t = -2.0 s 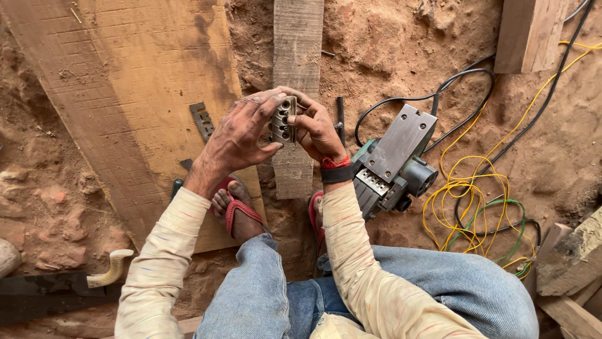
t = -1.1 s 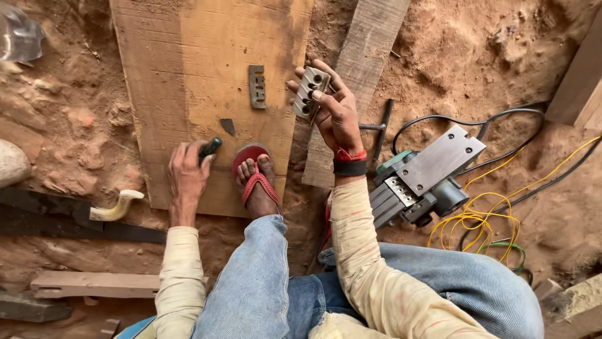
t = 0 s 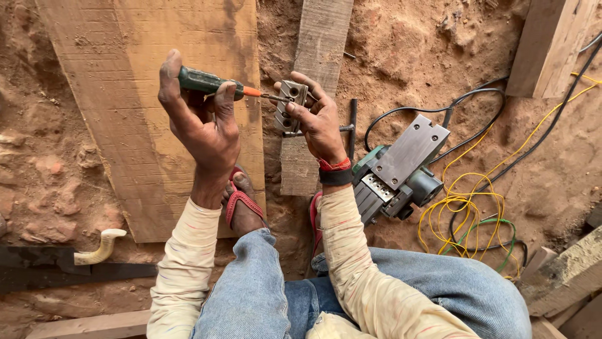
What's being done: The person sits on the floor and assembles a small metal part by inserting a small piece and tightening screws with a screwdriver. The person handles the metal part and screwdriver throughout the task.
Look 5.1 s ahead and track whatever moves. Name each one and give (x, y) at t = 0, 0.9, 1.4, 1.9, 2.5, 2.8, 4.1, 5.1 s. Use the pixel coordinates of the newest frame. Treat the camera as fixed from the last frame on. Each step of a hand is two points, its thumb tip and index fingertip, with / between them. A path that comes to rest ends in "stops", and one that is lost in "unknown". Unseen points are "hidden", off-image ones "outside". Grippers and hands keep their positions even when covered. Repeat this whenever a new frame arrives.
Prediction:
metal planer blade holder with holes: (291, 106) (295, 106) (297, 106) (298, 103) (298, 103) (301, 104) stops
green and orange screwdriver: (230, 89) (240, 91) (252, 95) (263, 96) (251, 92) (249, 92) (238, 89) (245, 92)
left hand: (231, 86)/(177, 65) (238, 92)/(186, 74) (252, 101)/(211, 77) (264, 101)/(232, 75) (246, 93)/(205, 66) (240, 92)/(193, 64) (251, 89)/(166, 74) (257, 93)/(181, 71)
right hand: (288, 104)/(291, 72) (294, 104)/(298, 73) (297, 104)/(302, 74) (296, 107)/(304, 71) (296, 104)/(305, 71) (301, 103)/(308, 73) (300, 105)/(309, 74) (303, 104)/(313, 75)

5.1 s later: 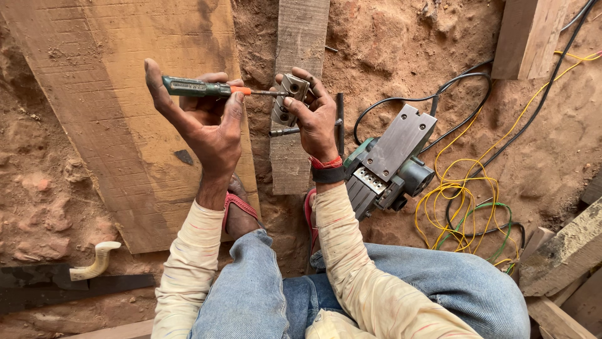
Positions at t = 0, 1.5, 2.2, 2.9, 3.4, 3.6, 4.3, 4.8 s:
metal planer blade holder with holes: (290, 100) (285, 107) (288, 114) (284, 115) (281, 111) stops
left hand: (238, 90)/(156, 73) (289, 120)/(275, 91) (285, 115)/(286, 99) (279, 112)/(280, 95) (283, 112)/(280, 96) (279, 109)/(278, 91) (283, 111)/(278, 93) (269, 103)/(274, 85)
right hand: (287, 99)/(296, 68) (284, 112)/(289, 76) (285, 112)/(286, 82) (281, 111)/(284, 83) (280, 114)/(284, 86) (280, 112)/(282, 85) (279, 110)/(281, 87) (277, 108)/(279, 84)

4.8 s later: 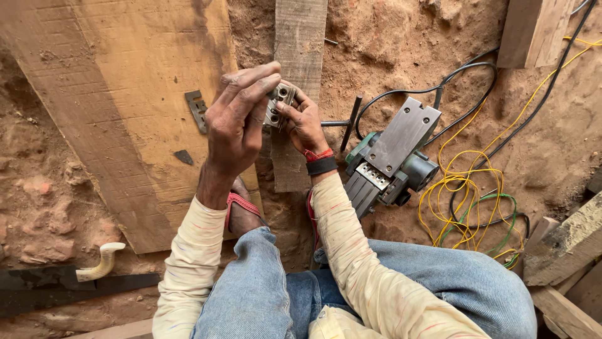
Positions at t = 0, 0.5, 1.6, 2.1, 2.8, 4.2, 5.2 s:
metal planer blade holder with holes: (278, 105) (277, 105) (282, 111) (276, 106) (272, 107) (267, 109) (274, 112)
green and orange screwdriver: hidden hidden hidden (249, 111) (242, 112) (234, 118) hidden
left hand: (269, 96)/(274, 78) (288, 102)/(286, 86) (282, 99)/(283, 82) (245, 109)/(234, 114) (243, 112)/(239, 106) (237, 122)/(234, 111) (275, 93)/(268, 82)
right hand: (277, 101)/(278, 76) (279, 103)/(280, 79) (280, 103)/(284, 78) (274, 105)/(282, 77) (267, 106)/(268, 88) (263, 110)/(266, 90) (273, 100)/(270, 81)

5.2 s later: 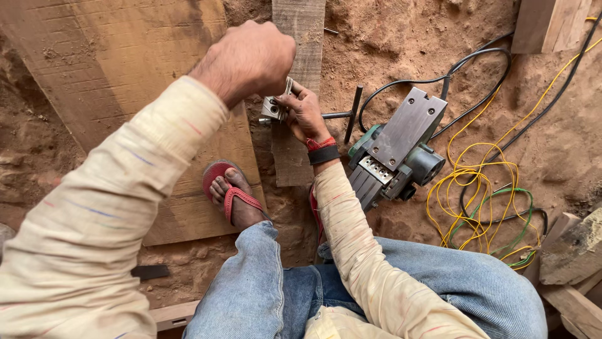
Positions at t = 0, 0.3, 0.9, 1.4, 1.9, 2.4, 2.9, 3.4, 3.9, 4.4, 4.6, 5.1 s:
green and orange screwdriver: hidden hidden (237, 107) (242, 105) (239, 106) (235, 121) (240, 137) (242, 140) (241, 142) stops
left hand: (275, 81)/(268, 70) (262, 80)/(255, 76) (228, 115)/(237, 103) (230, 119)/(230, 113) (238, 116)/(235, 108) (231, 140)/(236, 114) (244, 147)/(241, 116) (236, 154)/(234, 140) (230, 152)/(229, 142) (224, 148)/(220, 144) (225, 148)/(221, 143) (229, 151)/(221, 148)
right hand: (275, 89)/(271, 70) (274, 91)/(272, 72) (263, 102)/(262, 83) (263, 107)/(263, 91) (264, 100)/(262, 82) (267, 96)/(267, 76) (276, 104)/(275, 71) (282, 103)/(280, 66) (286, 106)/(280, 67) (284, 107)/(281, 68) (281, 108)/(280, 68) (278, 108)/(276, 70)

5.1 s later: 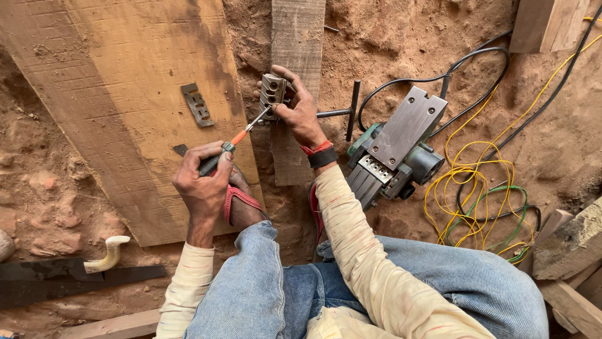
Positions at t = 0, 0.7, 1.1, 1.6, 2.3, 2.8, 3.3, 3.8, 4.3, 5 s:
green and orange screwdriver: (234, 142) (237, 143) (235, 142) (238, 140) (270, 139) (247, 133) (210, 111) (212, 142) stops
left hand: (226, 151)/(219, 148) (229, 155)/(224, 151) (226, 150)/(222, 143) (235, 153)/(233, 143) (282, 162)/(283, 148) (243, 147)/(250, 137) (206, 130)/(200, 108) (223, 149)/(213, 134) (266, 94)/(259, 90) (262, 86)/(261, 72)

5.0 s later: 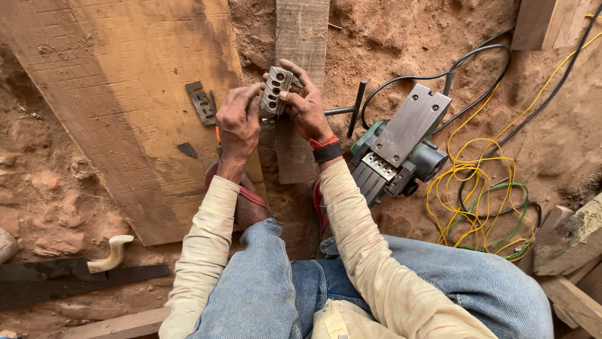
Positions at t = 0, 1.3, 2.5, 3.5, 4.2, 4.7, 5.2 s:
green and orange screwdriver: (217, 134) (217, 134) (217, 134) (213, 134) (232, 133) (236, 133) (236, 123)
left hand: (268, 80)/(267, 66) (274, 83)/(269, 75) (272, 91)/(269, 78) (212, 153)/(199, 140) (218, 148)/(204, 146) (224, 148)/(210, 146) (227, 128)/(212, 127)
right hand: (280, 90)/(281, 56) (279, 95)/(276, 61) (274, 90)/(275, 51) (276, 96)/(280, 59) (272, 96)/(281, 60) stops

